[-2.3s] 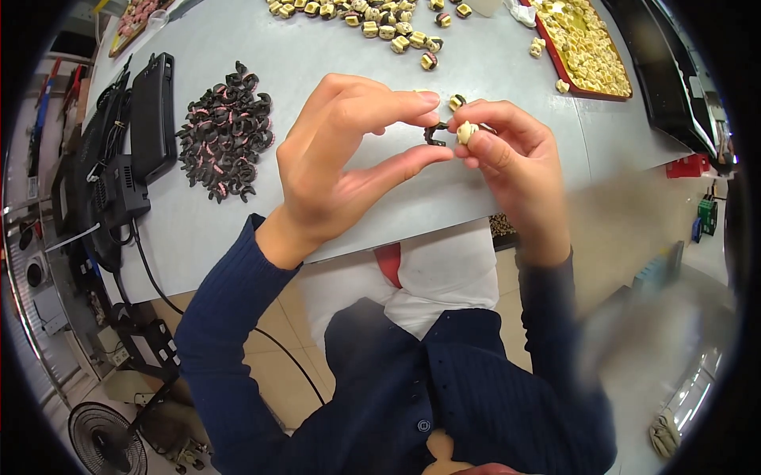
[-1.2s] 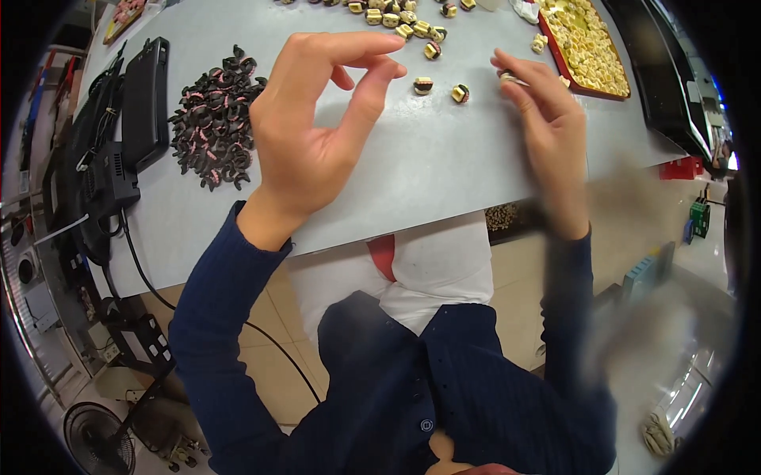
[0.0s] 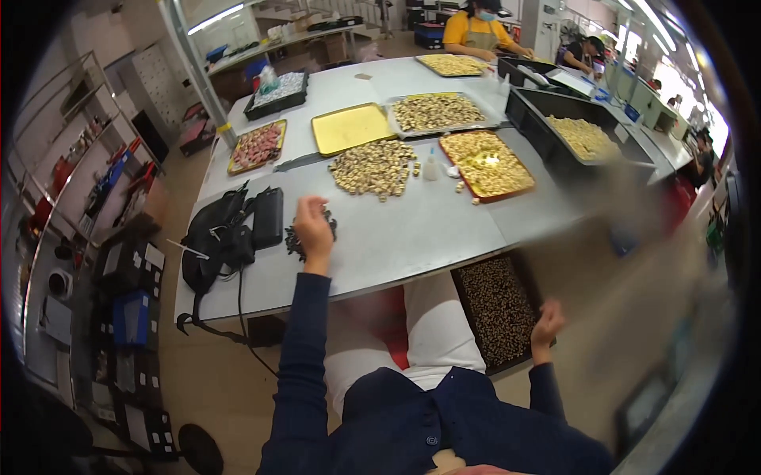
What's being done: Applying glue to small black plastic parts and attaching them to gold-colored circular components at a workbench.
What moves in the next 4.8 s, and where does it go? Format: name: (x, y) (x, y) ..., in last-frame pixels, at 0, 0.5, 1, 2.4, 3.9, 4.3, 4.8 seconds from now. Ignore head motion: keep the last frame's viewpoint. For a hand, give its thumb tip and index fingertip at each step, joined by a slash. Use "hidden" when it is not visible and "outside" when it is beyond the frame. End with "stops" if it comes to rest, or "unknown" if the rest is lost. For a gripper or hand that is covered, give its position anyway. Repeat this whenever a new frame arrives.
translucent glue bottle with blue needle tip: (430, 169) (430, 169) (430, 169) (414, 178) (402, 188) (403, 186) (433, 172)
left hand: (315, 200)/(320, 202) (312, 257)/(305, 248) (303, 268)/(299, 263) (381, 241)/(376, 233) (387, 245)/(376, 233) (386, 234)/(377, 235) (397, 244)/(386, 234)
right hand: (548, 301)/(543, 307) (557, 315)/(545, 319) (524, 254)/(515, 259) (427, 166)/(413, 174) (409, 179)/(402, 188) (410, 178)/(403, 186) (448, 162)/(430, 170)

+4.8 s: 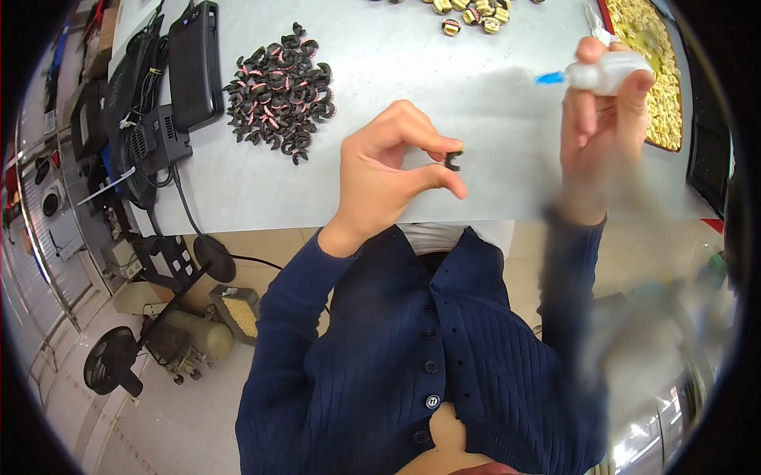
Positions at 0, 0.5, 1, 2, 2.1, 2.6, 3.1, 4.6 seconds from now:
translucent glue bottle with blue needle tip: (610, 74) (622, 68) (627, 71) (542, 187) (541, 187) (538, 190) (545, 188) (564, 174)
black C-shaped plastic part: hidden hidden (303, 144) (445, 206) (445, 208) (449, 212) (450, 212) (418, 169)
left hand: (462, 192)/(445, 149) (456, 164)/(448, 140) (313, 164)/(306, 151) (446, 212)/(446, 186) (444, 214)/(448, 190) (453, 221)/(451, 195) (454, 221)/(452, 194) (336, 147)/(335, 130)
right hand: (651, 88)/(597, 46) (664, 87)/(612, 41) (665, 80)/(616, 45) (579, 191)/(544, 158) (579, 192)/(545, 159) (574, 192)/(541, 161) (574, 192)/(545, 161) (600, 181)/(570, 147)

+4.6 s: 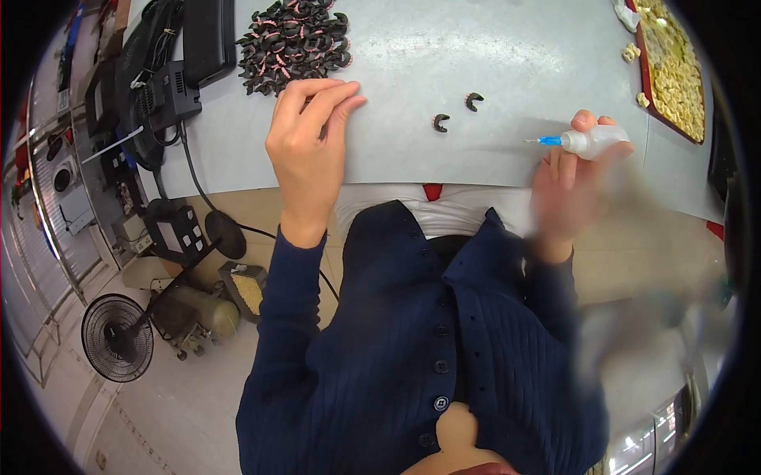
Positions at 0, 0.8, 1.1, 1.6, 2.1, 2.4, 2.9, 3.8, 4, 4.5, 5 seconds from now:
translucent glue bottle with blue needle tip: (594, 141) (590, 181) (582, 183) (579, 176) (579, 179) (587, 179) (587, 174) (608, 137) (606, 137) (591, 144) (571, 158)
black C-shaped plastic part: hidden (466, 173) (462, 186) (465, 189) (467, 191) (469, 194) (467, 193) (419, 138) stops
black C-shaped plastic part: (319, 90) (319, 90) (319, 90) (319, 90) (319, 90) (319, 90) (319, 90) (319, 90) (319, 91) (397, 125) (445, 174)
left hand: (352, 99)/(352, 80) (458, 177)/(473, 150) (457, 195)/(467, 162) (468, 208)/(465, 175) (469, 205)/(467, 175) (470, 207)/(469, 178) (469, 207)/(466, 177) (323, 114)/(311, 94) (324, 98)/(316, 84) (394, 133)/(386, 109) (447, 178)/(443, 153)
right hand: (630, 155)/(600, 115) (632, 195)/(600, 138) (628, 201)/(590, 143) (620, 191)/(582, 137) (615, 191)/(582, 142) (625, 196)/(591, 145) (623, 187)/(591, 140) (604, 144)/(613, 109) (641, 145)/(609, 108) (628, 154)/(592, 112) (607, 168)/(569, 122)

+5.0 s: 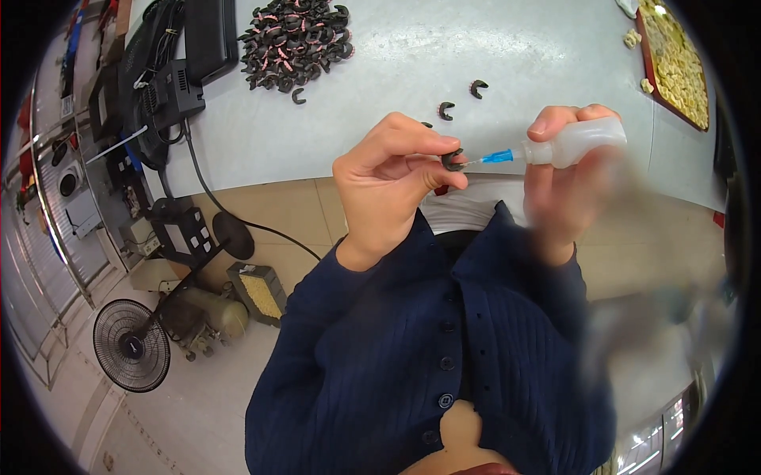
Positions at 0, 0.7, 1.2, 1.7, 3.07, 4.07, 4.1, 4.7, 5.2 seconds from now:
translucent glue bottle with blue needle tip: (579, 142) (576, 145) (582, 148) (600, 129) (588, 120) (539, 137) (540, 137) (549, 136) (560, 127)
black C-shaped plastic part: (452, 159) (454, 163) (461, 170) (394, 130) (387, 125) stops
black C-shaped plastic part: (297, 96) (297, 96) (297, 96) (297, 96) (320, 119) (426, 163) (426, 165) (430, 170) (353, 134)
left hand: (453, 167)/(449, 140) (460, 172)/(451, 148) (466, 179)/(460, 153) (398, 144)/(394, 117) (322, 128)/(318, 105) (436, 177)/(395, 151) (436, 179)/(395, 152) (436, 185)/(394, 161) (347, 144)/(338, 126)
right hand: (616, 150)/(574, 107) (611, 154)/(574, 112) (615, 146)/(588, 112) (644, 145)/(597, 96) (627, 124)/(589, 90) (573, 140)/(540, 110) (574, 141)/(541, 110) (586, 139)/(548, 112) (602, 132)/(558, 103)

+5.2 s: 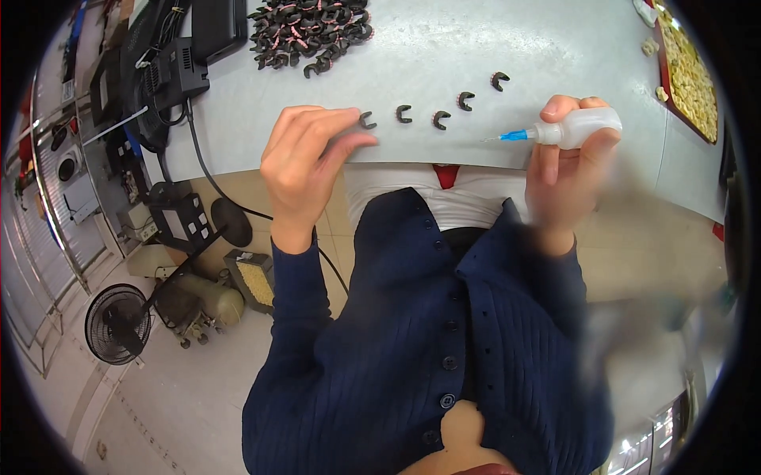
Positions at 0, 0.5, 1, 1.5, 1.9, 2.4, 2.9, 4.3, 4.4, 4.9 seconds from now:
translucent glue bottle with blue needle tip: (579, 127) (580, 126) (580, 123) (585, 126) (603, 149) (595, 151) (595, 153) (610, 128) (613, 128) (615, 123)
black C-shaped plastic part: hidden (323, 66) (317, 82) (424, 121) (474, 150) (481, 162) (479, 164) (373, 82) stops
left hand: (358, 131)/(350, 111) (309, 80)/(308, 57) (310, 87)/(315, 73) (424, 141)/(421, 111) (474, 174)/(467, 145) (487, 192)/(465, 164) (481, 182)/(464, 164) (372, 95)/(362, 82) (335, 85)/(328, 73) (306, 72)/(301, 56)
right hand: (620, 135)/(578, 103) (620, 135)/(581, 97) (621, 131)/(582, 93) (625, 136)/(586, 94) (650, 172)/(611, 110) (646, 174)/(594, 110) (643, 171)/(594, 111) (652, 148)/(613, 92) (653, 145)/(616, 93) (653, 141)/(618, 92)

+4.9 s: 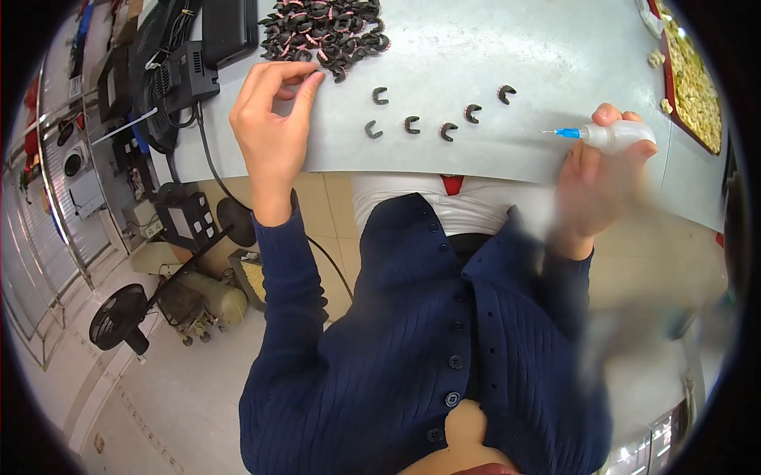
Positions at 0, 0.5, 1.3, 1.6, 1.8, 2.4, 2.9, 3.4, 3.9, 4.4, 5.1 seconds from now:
translucent glue bottle with blue needle tip: (620, 137) (620, 143) (595, 158) (592, 157) (590, 159) (588, 162) (597, 163) (602, 156) (619, 138) (619, 137) (603, 133)
black C-shaped plastic part: (313, 71) (367, 133) (466, 162) (471, 175) (472, 177) (477, 180) (481, 181) (479, 175) (450, 68) (443, 72) (443, 72)
left hand: (316, 80)/(311, 63) (355, 135)/(348, 122) (468, 179)/(464, 172) (472, 186)/(440, 154) (472, 183)/(432, 155) (475, 182)/(430, 162) (480, 185)/(433, 165) (479, 181)/(433, 158) (449, 77)/(438, 66) (378, 51)/(371, 32) (373, 49)/(364, 40)
right hand: (656, 155)/(624, 106) (656, 161)/(626, 110) (642, 171)/(603, 117) (633, 171)/(592, 119) (633, 171)/(590, 121) (629, 174)/(588, 124) (633, 170)/(593, 127) (636, 162)/(597, 122) (657, 152)/(622, 108) (653, 148)/(622, 108) (631, 134)/(604, 115)

